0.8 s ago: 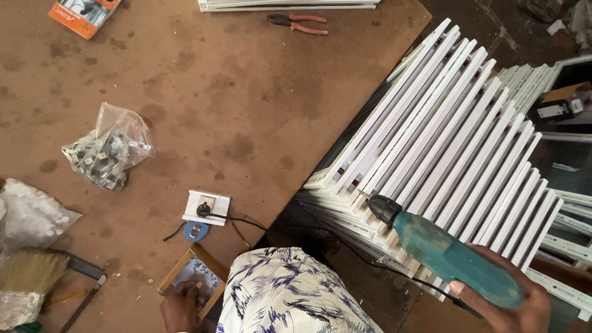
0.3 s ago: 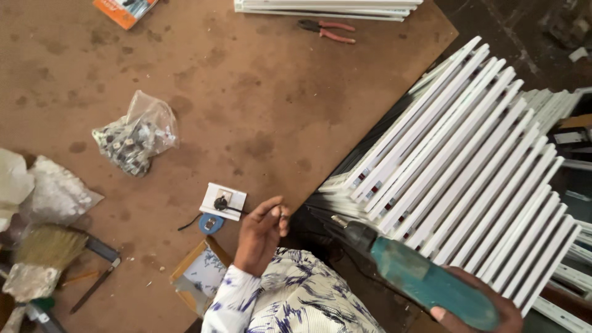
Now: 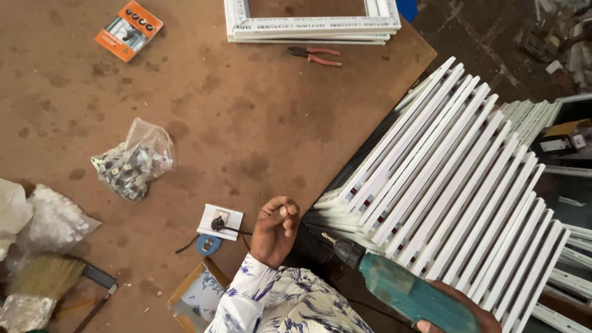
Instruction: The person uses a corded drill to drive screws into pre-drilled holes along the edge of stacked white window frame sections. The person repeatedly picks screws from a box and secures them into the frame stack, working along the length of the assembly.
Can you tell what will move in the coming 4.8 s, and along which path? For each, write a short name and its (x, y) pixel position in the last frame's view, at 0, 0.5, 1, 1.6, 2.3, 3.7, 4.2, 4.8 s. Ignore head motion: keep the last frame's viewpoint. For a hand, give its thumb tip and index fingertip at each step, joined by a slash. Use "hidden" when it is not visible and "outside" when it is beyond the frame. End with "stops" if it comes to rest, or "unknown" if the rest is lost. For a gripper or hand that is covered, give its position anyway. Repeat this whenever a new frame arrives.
teal corded drill: (407, 292) (393, 283) (401, 285) (396, 284) (409, 280) (413, 185) (404, 180) (401, 181)
small metal screw: hidden (284, 196) (294, 203) (319, 230) (332, 230) hidden hidden hidden
left hand: (285, 210)/(288, 197) (277, 197)/(279, 182) (293, 200)/(293, 193) (311, 230)/(316, 229) (327, 227)/(332, 228) (358, 169)/(361, 171) (289, 205)/(301, 206) (289, 217)/(299, 210)
right hand: (419, 311)/(433, 284) (404, 303)/(418, 278) (418, 309)/(427, 281) (414, 310)/(422, 280) (429, 309)/(436, 276) (420, 203)/(424, 174) (413, 199)/(414, 169) (408, 201)/(406, 170)

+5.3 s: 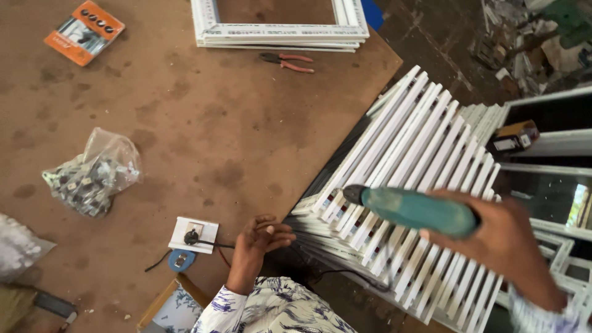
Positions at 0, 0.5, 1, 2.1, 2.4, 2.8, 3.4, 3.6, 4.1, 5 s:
teal corded drill: (412, 209) (376, 266) (388, 261) (370, 203) (366, 204) (363, 201) (392, 206) (395, 215) (383, 242) (356, 251)
small metal screw: hidden (301, 222) (313, 220) hidden hidden hidden hidden hidden hidden hidden
left hand: (268, 227)/(273, 220) (293, 216)/(300, 224) (311, 218)/(312, 214) (316, 181)/(318, 196) (286, 199)/(294, 208) (273, 211)/(281, 218) (187, 305)/(192, 300) (187, 295)/(171, 280) (215, 288)/(196, 284) (189, 280)/(196, 287)
right hand: (428, 236)/(431, 199) (399, 288)/(407, 265) (408, 288)/(417, 259) (373, 225)/(377, 197) (370, 225)/(370, 191) (371, 221)/(371, 188) (399, 241)/(397, 212) (411, 249)/(410, 226) (393, 261)/(395, 239) (373, 269)/(377, 247)

